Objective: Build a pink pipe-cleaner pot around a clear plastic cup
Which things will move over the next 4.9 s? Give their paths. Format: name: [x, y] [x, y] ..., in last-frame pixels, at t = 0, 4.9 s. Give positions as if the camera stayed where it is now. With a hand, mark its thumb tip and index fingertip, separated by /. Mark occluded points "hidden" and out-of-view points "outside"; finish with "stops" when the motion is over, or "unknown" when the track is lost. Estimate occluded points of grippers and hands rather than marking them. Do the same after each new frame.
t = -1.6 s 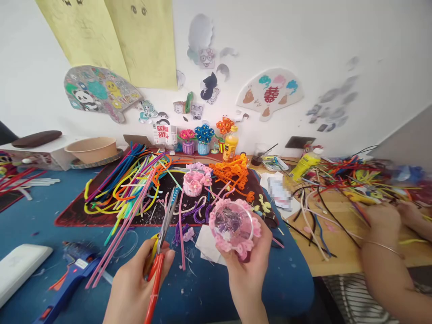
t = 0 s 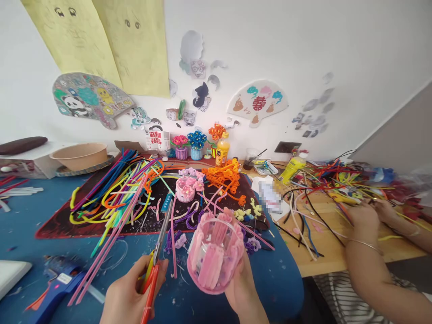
scissors with yellow and red handles: [154, 259] [137, 262]
clear plastic cup covered in pink pipe cleaners: [216, 252] [225, 223]
left hand: [172, 258]/[158, 281] [152, 279]/[143, 267]
right hand: [242, 263]/[219, 214] [238, 233]/[239, 208]

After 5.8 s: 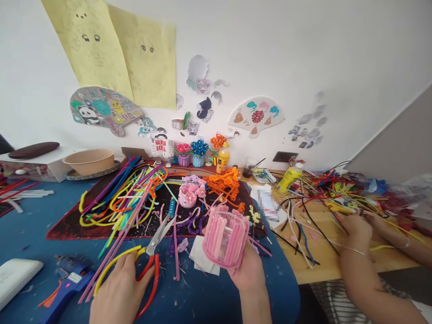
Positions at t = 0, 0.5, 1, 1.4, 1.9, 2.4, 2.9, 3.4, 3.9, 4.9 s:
scissors with yellow and red handles: [150, 252] [142, 233] [154, 229] [152, 232] stops
clear plastic cup covered in pink pipe cleaners: [225, 238] [282, 228] [228, 225] [204, 233] [212, 234] [204, 234] stops
bunch of short pink pipe-cleaner pieces: hidden hidden hidden hidden [215, 238] [212, 241] [216, 236] [210, 255] [205, 260] [197, 293]
left hand: [147, 263]/[137, 254] [144, 243]/[134, 251] [165, 237]/[160, 230] [205, 239]/[195, 216] [214, 243]/[211, 239] [215, 250]/[217, 252] [202, 255]/[208, 247] [200, 243]/[200, 241] [207, 237]/[204, 243] [201, 274]/[191, 278]
right hand: [238, 231]/[223, 216] [298, 229]/[284, 222] [242, 220]/[228, 215] [230, 222]/[223, 213] [228, 230]/[225, 210] [216, 234]/[210, 219] [211, 234]/[210, 238] [203, 252]/[203, 264] [201, 285]/[206, 286] [200, 310]/outside

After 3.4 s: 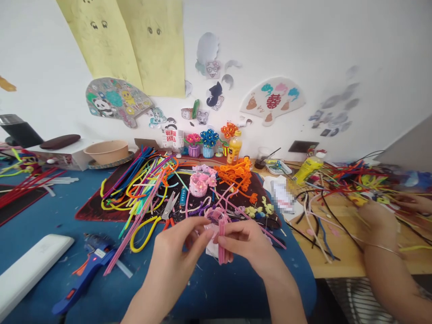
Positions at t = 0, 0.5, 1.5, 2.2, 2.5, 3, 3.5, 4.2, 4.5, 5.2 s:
bunch of short pink pipe-cleaner pieces: [222, 241] [217, 246] [209, 276] [214, 218] [217, 224] [216, 236] [218, 232] [213, 240] [217, 232] [215, 225]
left hand: [211, 229]/[212, 228] [219, 223]/[215, 230] [213, 259]/[203, 262] [213, 216]/[208, 221] [216, 209]/[210, 216] [219, 210]/[211, 222] [219, 220]/[212, 235] [219, 228]/[215, 243] [216, 233]/[215, 243] [214, 226]/[214, 242]
right hand: [214, 238]/[215, 250] [213, 269]/[218, 271] [212, 292]/[210, 305] [211, 237]/[223, 211] [218, 237]/[222, 211] [216, 238]/[215, 251] [218, 229]/[215, 243] [215, 220]/[217, 225] [217, 220]/[218, 221] [220, 216]/[218, 221]

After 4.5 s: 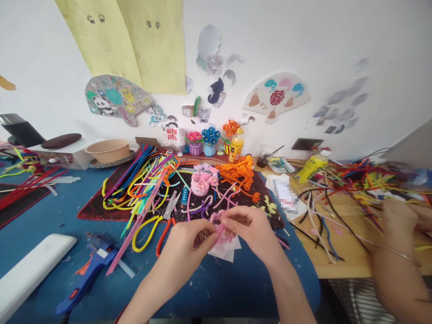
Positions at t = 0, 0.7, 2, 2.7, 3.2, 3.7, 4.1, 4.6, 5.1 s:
bunch of short pink pipe-cleaner pieces: [219, 233] [218, 226] [225, 246] [225, 233] [222, 231] [223, 233] [225, 233] [223, 237] [219, 242]
left hand: [219, 234]/[218, 244] [216, 227]/[216, 243] [224, 249]/[223, 273] [210, 236]/[212, 233] [207, 234]/[208, 237] [208, 232]/[210, 236] [216, 233]/[217, 233] [221, 234]/[219, 237] [227, 240]/[227, 247]
right hand: [220, 221]/[220, 222] [223, 217]/[221, 222] [222, 229]/[224, 227] [235, 221]/[237, 224] [235, 228]/[237, 230] [239, 233]/[241, 232] [236, 234]/[235, 229] [230, 242]/[231, 241] [227, 241]/[227, 247]

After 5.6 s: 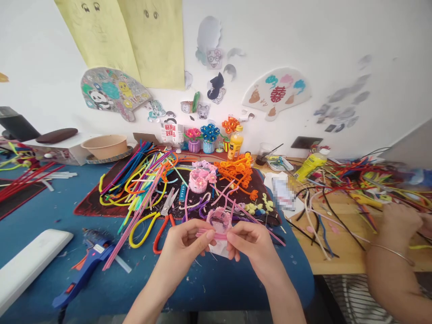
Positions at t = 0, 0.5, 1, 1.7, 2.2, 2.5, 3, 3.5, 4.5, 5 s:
bunch of short pink pipe-cleaner pieces: [216, 235] [217, 234] [216, 232] [212, 228] [213, 226] [212, 228] [216, 233] [216, 233] [216, 234] [214, 236]
left hand: [218, 230]/[218, 235] [214, 228]/[212, 233] [214, 227]/[212, 232] [220, 227]/[221, 236] [211, 220]/[215, 228] [209, 222]/[208, 226] [215, 229]/[212, 230] [217, 234]/[214, 240] [217, 235]/[213, 230] [220, 235]/[219, 240]
right hand: [224, 234]/[226, 242] [225, 235]/[224, 238] [225, 228]/[224, 237] [225, 229]/[224, 236] [223, 227]/[224, 235] [222, 234]/[221, 229] [220, 235]/[222, 244] [222, 231]/[223, 245] [223, 234]/[225, 250] [223, 232]/[222, 250]

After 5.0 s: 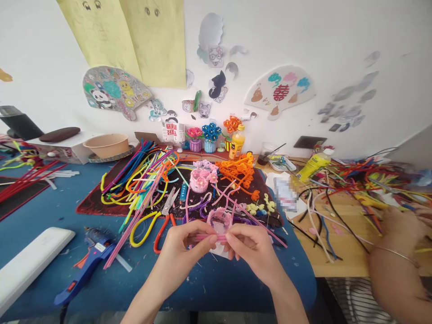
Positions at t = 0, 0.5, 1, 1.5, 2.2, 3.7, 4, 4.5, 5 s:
left hand: [220, 236]/[220, 242] [219, 236]/[219, 248] [219, 233]/[218, 245] [219, 233]/[217, 238] [199, 233]/[199, 231] [209, 236]/[205, 239] [211, 232]/[210, 247] [211, 237]/[208, 239] [205, 232]/[202, 235]
right hand: [224, 233]/[223, 251] [223, 238]/[224, 256] [223, 235]/[223, 253] [223, 242]/[220, 240] [231, 240]/[224, 238] [226, 236]/[225, 252] [228, 233]/[225, 249] [225, 232]/[224, 248] [227, 238]/[223, 234]

